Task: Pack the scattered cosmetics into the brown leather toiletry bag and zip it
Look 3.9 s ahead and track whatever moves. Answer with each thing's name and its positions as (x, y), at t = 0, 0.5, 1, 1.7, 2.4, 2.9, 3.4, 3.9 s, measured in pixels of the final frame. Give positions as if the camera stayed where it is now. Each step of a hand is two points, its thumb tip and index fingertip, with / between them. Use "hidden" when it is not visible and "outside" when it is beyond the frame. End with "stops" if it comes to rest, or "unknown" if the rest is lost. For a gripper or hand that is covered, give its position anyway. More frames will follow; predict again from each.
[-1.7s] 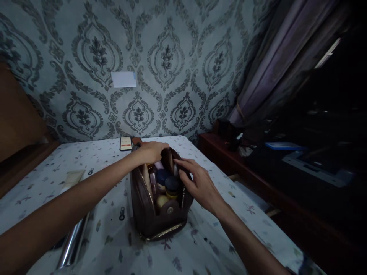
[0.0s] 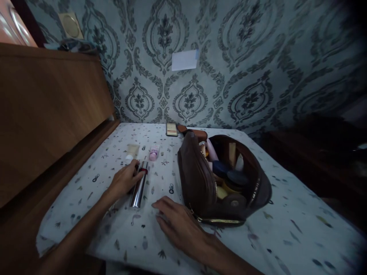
pink and white cartoon tube: (154, 153) (154, 153) (154, 153) (155, 150) (157, 173) (194, 197) (330, 192) (245, 168)
silver bottle with red band: (139, 186) (145, 186) (148, 188) (156, 180) stops
left hand: (143, 170)/(141, 166) (147, 178)/(143, 165) (149, 178)/(144, 169) (159, 155)/(154, 152) (161, 176)/(152, 175) (177, 208)/(176, 194) (204, 186)/(222, 181) (207, 188)/(220, 181)
right hand: (160, 218)/(150, 211) (160, 210)/(155, 204) (161, 209)/(156, 198) (161, 210)/(155, 202) (168, 204)/(163, 184) (228, 198)/(212, 198) outside (278, 163)/(270, 171)

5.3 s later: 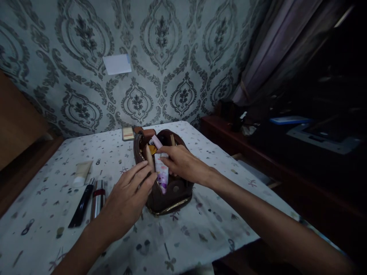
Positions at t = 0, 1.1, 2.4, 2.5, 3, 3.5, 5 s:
pink and white cartoon tube: (162, 171) (162, 173) (162, 165) (162, 166) (161, 165) (162, 165) (166, 137)
right hand: (163, 158)/(153, 158) (164, 161)/(165, 167) (165, 184)/(164, 187) (166, 185)/(164, 186) (163, 184)/(157, 178) (163, 179)/(157, 175) (170, 136)/(171, 122)

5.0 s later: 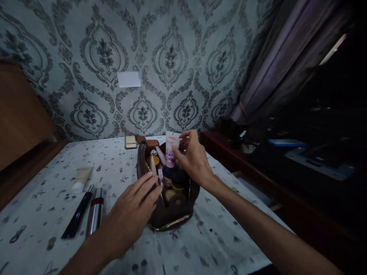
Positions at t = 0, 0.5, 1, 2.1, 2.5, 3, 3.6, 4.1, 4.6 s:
pink and white cartoon tube: (171, 150) (169, 151) (168, 152) (178, 159) (174, 169) (178, 163) (177, 156) (165, 168) (162, 174)
left hand: (152, 201)/(162, 188) (150, 201)/(163, 188) (151, 200)/(163, 187) (158, 158)/(161, 155) (155, 159)/(155, 163) (155, 162)/(153, 165) (155, 175)/(160, 177) (154, 176)/(162, 182) (158, 152)/(163, 155)
right hand: (175, 149)/(178, 136) (173, 145)/(168, 140) (170, 148)/(165, 145) (185, 154)/(177, 145) (180, 157)/(170, 151) (185, 157)/(178, 151) (183, 149)/(176, 142) (164, 160)/(159, 158) (165, 162)/(159, 162)

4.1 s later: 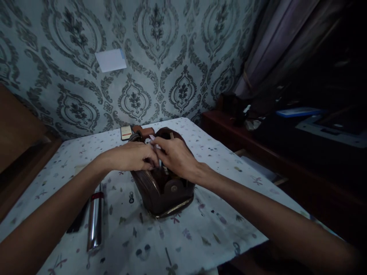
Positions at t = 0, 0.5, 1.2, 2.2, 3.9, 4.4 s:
pink and white cartoon tube: (159, 157) (157, 163) (156, 158) (156, 164) stops
cream tube with white cap: hidden hidden hidden (72, 173) (168, 236) (179, 231)
left hand: (147, 167)/(157, 171) (145, 140)/(153, 143) (82, 150)/(91, 146) (72, 179)/(71, 178) (152, 145)/(160, 141) (149, 152)/(155, 158)
right hand: (157, 148)/(152, 146) (158, 150)/(153, 151) (158, 147)/(149, 141) (113, 240)/(104, 236) (171, 246)/(157, 215) (190, 239)/(177, 213)

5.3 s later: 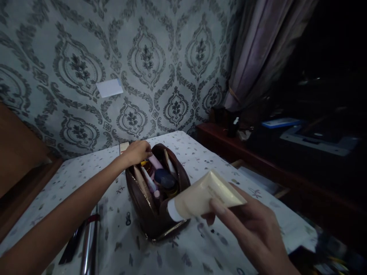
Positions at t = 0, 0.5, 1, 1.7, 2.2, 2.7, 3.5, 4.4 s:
cream tube with white cap: (204, 197) (166, 137) (153, 144) hidden hidden hidden hidden hidden
left hand: (149, 155)/(149, 156) (145, 158)/(148, 156) (143, 162)/(146, 161) (142, 162)/(145, 163) stops
right hand: (210, 198)/(207, 208) (167, 139)/(167, 139) (155, 141)/(154, 138) (158, 152)/(155, 156) (158, 155)/(150, 158) unknown

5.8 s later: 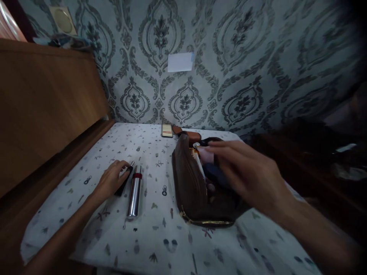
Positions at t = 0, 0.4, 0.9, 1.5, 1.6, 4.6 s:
silver bottle with red band: (135, 193) (137, 193) (138, 194) (146, 193) (147, 194) hidden
left hand: (129, 170)/(131, 169) (139, 187)/(140, 176) (140, 185)/(143, 177) (145, 188)/(143, 173) (143, 187)/(141, 172) (211, 155)/(202, 158)
right hand: (219, 159)/(201, 154) (138, 236)/(133, 218) (134, 222)/(133, 206) (146, 222)/(149, 190) (147, 220)/(150, 191) unknown

